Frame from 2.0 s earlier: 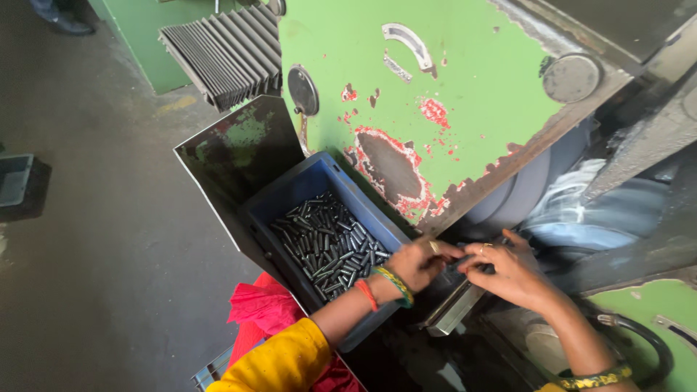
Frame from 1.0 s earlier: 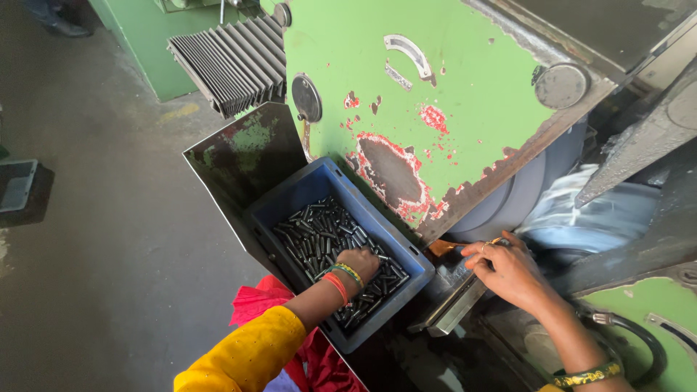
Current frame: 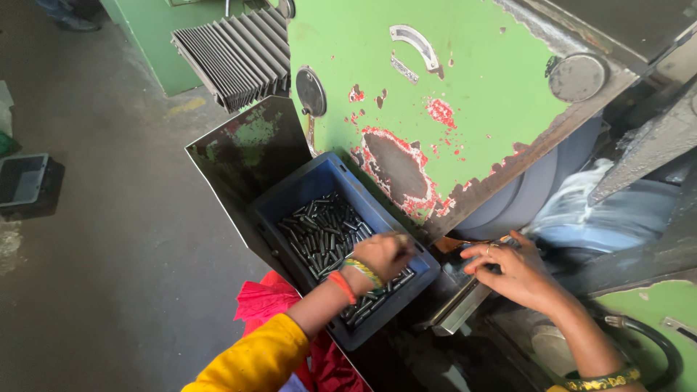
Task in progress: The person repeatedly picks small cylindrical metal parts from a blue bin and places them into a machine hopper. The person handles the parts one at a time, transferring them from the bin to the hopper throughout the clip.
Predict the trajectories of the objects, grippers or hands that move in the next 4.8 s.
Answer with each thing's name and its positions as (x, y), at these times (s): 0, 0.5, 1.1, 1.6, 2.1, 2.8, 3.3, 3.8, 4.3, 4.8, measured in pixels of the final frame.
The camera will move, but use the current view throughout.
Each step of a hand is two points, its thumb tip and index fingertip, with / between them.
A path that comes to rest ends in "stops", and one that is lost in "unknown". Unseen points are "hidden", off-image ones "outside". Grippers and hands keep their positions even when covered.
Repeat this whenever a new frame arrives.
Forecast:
left hand: (407, 257)/(407, 252) (379, 265)/(380, 258) (467, 281)/(473, 274) (392, 257)/(391, 252) (401, 268)/(394, 258) (386, 268)/(398, 258) (420, 281)/(417, 271) (464, 281)/(476, 267) (341, 255)/(342, 256) (429, 278)/(432, 267)

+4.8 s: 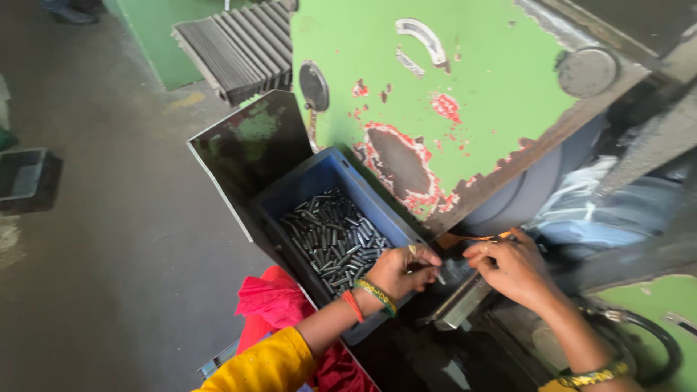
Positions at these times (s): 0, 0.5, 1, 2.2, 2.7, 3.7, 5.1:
left hand: (433, 275)/(436, 264) (455, 276)/(472, 268) (339, 260)/(340, 258) (464, 285)/(468, 273) (383, 268)/(385, 262) (468, 287)/(468, 276) (440, 285)/(441, 270)
right hand: (479, 258)/(468, 254) (472, 271)/(464, 252) (474, 271)/(461, 252) (479, 262)/(464, 248) (472, 271)/(462, 252) (481, 258)/(468, 249) (486, 261)/(473, 248)

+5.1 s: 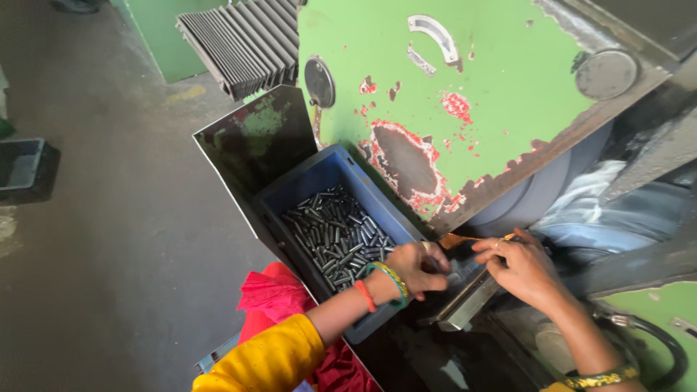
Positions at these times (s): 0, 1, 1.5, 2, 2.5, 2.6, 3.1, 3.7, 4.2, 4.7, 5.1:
left hand: (444, 285)/(445, 270) (359, 251)/(359, 251) (463, 288)/(468, 265) (469, 266)/(480, 253) (377, 253)/(380, 247) (377, 253)/(378, 249) (397, 266)/(396, 253) (469, 266)/(486, 256) (395, 267)/(394, 252) (461, 288)/(465, 279) (457, 268)/(473, 255)
right hand: (490, 261)/(476, 248) (482, 266)/(470, 245) (491, 259)/(480, 248) (479, 266)/(479, 250) (487, 268)/(472, 248) (489, 266)/(474, 249) (493, 260)/(481, 249) (481, 274)/(478, 252) (488, 268)/(472, 250) (494, 258)/(480, 251) (482, 275)/(471, 252)

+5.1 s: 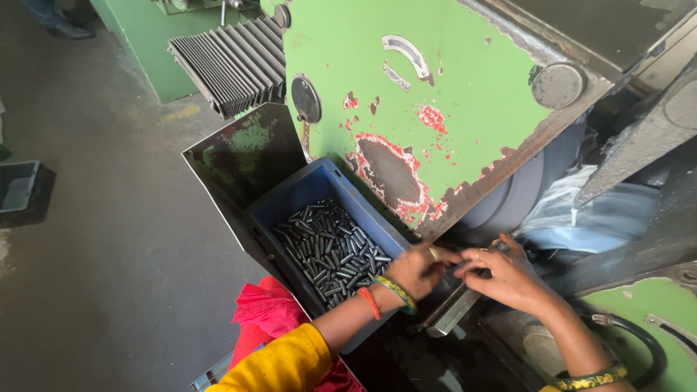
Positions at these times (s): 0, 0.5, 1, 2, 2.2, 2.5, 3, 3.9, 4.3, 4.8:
left hand: (440, 272)/(455, 259) (378, 265)/(383, 247) (383, 261)/(374, 249) (382, 252)/(391, 245) (368, 261)/(375, 257) (367, 255)/(372, 250) (467, 292)/(460, 281) (459, 279)/(463, 264) (370, 262)/(370, 255) (411, 268)/(411, 257)
right hand: (465, 278)/(455, 256) (471, 272)/(458, 254) (474, 267)/(463, 254) (461, 276)/(451, 258) (464, 274)/(453, 256) (470, 269)/(455, 255) (478, 257)/(466, 251) (472, 263)/(461, 256) (464, 273)/(454, 252) (468, 268)/(459, 256)

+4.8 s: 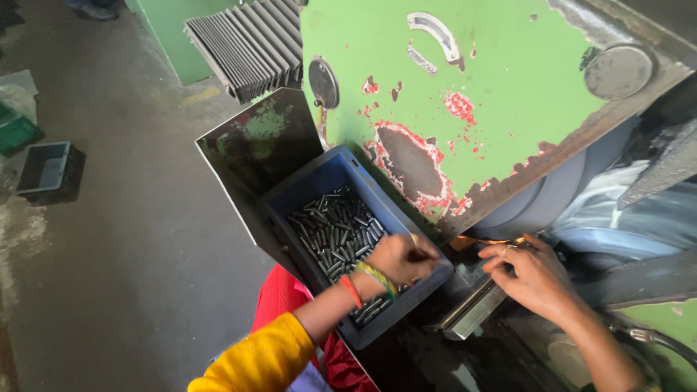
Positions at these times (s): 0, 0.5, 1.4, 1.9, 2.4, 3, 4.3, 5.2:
small steel pin: (438, 265) (488, 286) hidden hidden hidden hidden hidden hidden
left hand: (433, 269)/(433, 257) (477, 295)/(476, 284) (347, 278)/(352, 274) (400, 277)/(410, 264) (479, 278)/(494, 272) (351, 293)/(353, 285) (398, 260)/(398, 256) (481, 295)/(473, 285)

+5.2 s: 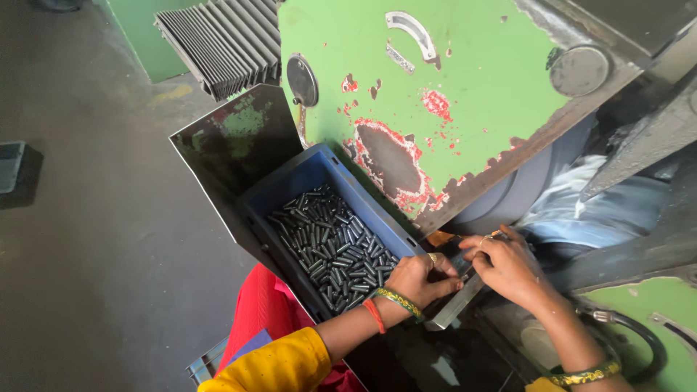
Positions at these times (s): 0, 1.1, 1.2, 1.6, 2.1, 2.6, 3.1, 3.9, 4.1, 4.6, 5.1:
left hand: (458, 286)/(450, 276) (352, 262)/(348, 252) (371, 258)/(369, 249) (458, 281)/(456, 269) (445, 267)/(451, 254) (351, 235)/(353, 231) (417, 262)/(417, 254) (403, 244)/(409, 235) (358, 260)/(364, 252) (357, 255)/(358, 248) (470, 276)/(469, 266)
right hand: (474, 253)/(462, 243) (470, 260)/(461, 250) (474, 259)/(463, 248) (475, 249)/(464, 244) (466, 265)/(456, 244) (470, 259)/(457, 242) (478, 254)/(464, 246) (468, 267)/(455, 245) (470, 264)/(456, 242) (476, 259)/(462, 240) (480, 254)/(467, 245)

